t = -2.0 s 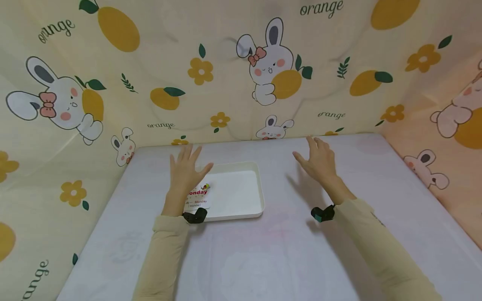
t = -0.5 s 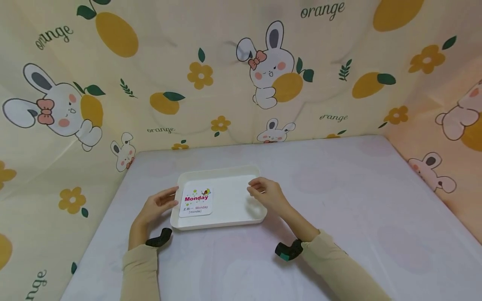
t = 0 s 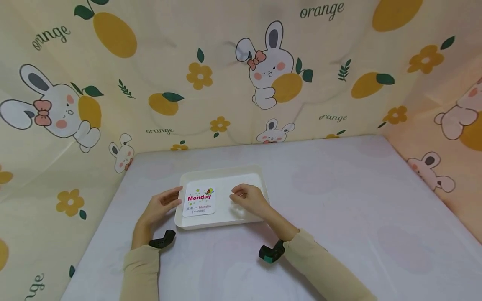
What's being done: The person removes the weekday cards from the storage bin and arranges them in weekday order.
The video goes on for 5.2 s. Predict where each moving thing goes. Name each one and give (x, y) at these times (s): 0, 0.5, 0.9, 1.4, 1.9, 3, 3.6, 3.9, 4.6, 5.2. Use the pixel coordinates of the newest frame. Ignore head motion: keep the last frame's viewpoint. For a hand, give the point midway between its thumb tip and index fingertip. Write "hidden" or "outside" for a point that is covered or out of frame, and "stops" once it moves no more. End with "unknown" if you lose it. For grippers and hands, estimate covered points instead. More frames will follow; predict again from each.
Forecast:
Monday card: (200, 201) (200, 201) (200, 201) (200, 199) (201, 199) (204, 195) (211, 193) (213, 190) (226, 181) (240, 172)
right hand: (236, 195) (227, 197) (222, 199) (220, 199) (218, 199) (222, 197) (230, 194) (232, 191) (245, 181) (262, 173)

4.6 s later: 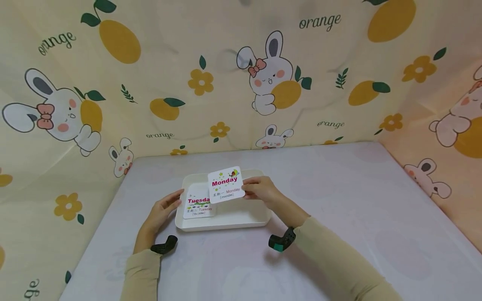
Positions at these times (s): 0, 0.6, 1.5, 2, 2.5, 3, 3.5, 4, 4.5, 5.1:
Monday card: (226, 185) (240, 176) (263, 164) (274, 162) (280, 162) (278, 165) stops
right hand: (245, 186) (261, 178) (282, 168) (293, 167) (298, 168) (299, 167) (297, 168) (297, 169) (300, 170) (279, 172)

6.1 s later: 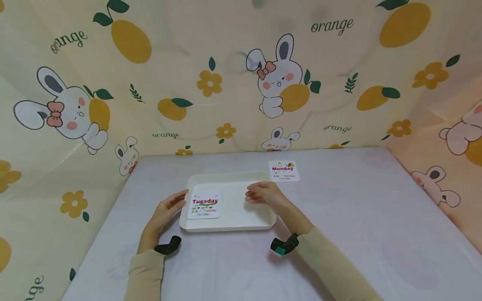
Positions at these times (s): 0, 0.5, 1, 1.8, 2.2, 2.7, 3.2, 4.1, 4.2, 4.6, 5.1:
right hand: (253, 188) (241, 194) (233, 201) (227, 205) (227, 204) (223, 207) (222, 207) (222, 205) (222, 205) (222, 204) (227, 201)

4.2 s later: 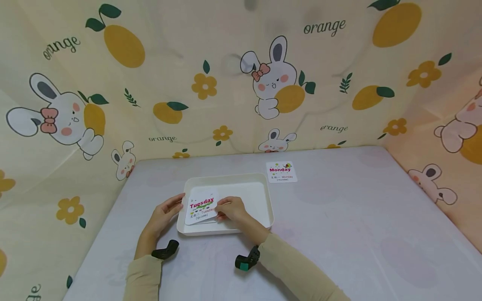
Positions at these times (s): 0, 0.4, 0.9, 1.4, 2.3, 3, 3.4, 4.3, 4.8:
Tuesday card: (202, 207) (202, 206) (204, 204) (212, 202) (227, 194) (243, 188) (254, 183) (281, 177) (299, 169)
right hand: (220, 208) (220, 207) (224, 204) (233, 204) (250, 197) (265, 190) (276, 186) (302, 180) (319, 173)

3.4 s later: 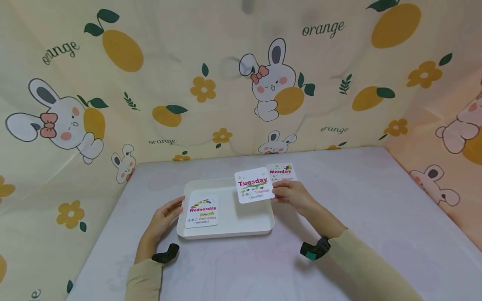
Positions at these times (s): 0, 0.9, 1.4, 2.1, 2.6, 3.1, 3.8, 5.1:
Tuesday card: (254, 185) (280, 179) (299, 170) (313, 171) (316, 171) stops
right hand: (276, 188) (302, 182) (320, 175) (334, 175) stops

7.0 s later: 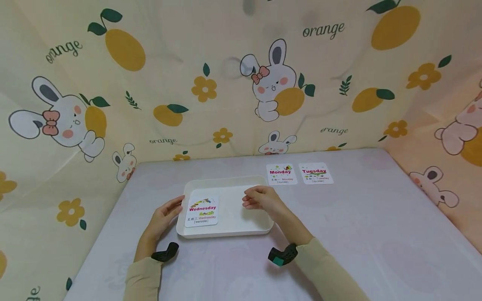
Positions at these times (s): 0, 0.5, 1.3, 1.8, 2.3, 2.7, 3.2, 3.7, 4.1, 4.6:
right hand: (250, 193) (239, 198) (228, 205) (225, 207) (223, 209) (220, 210) (220, 210) (220, 209) stops

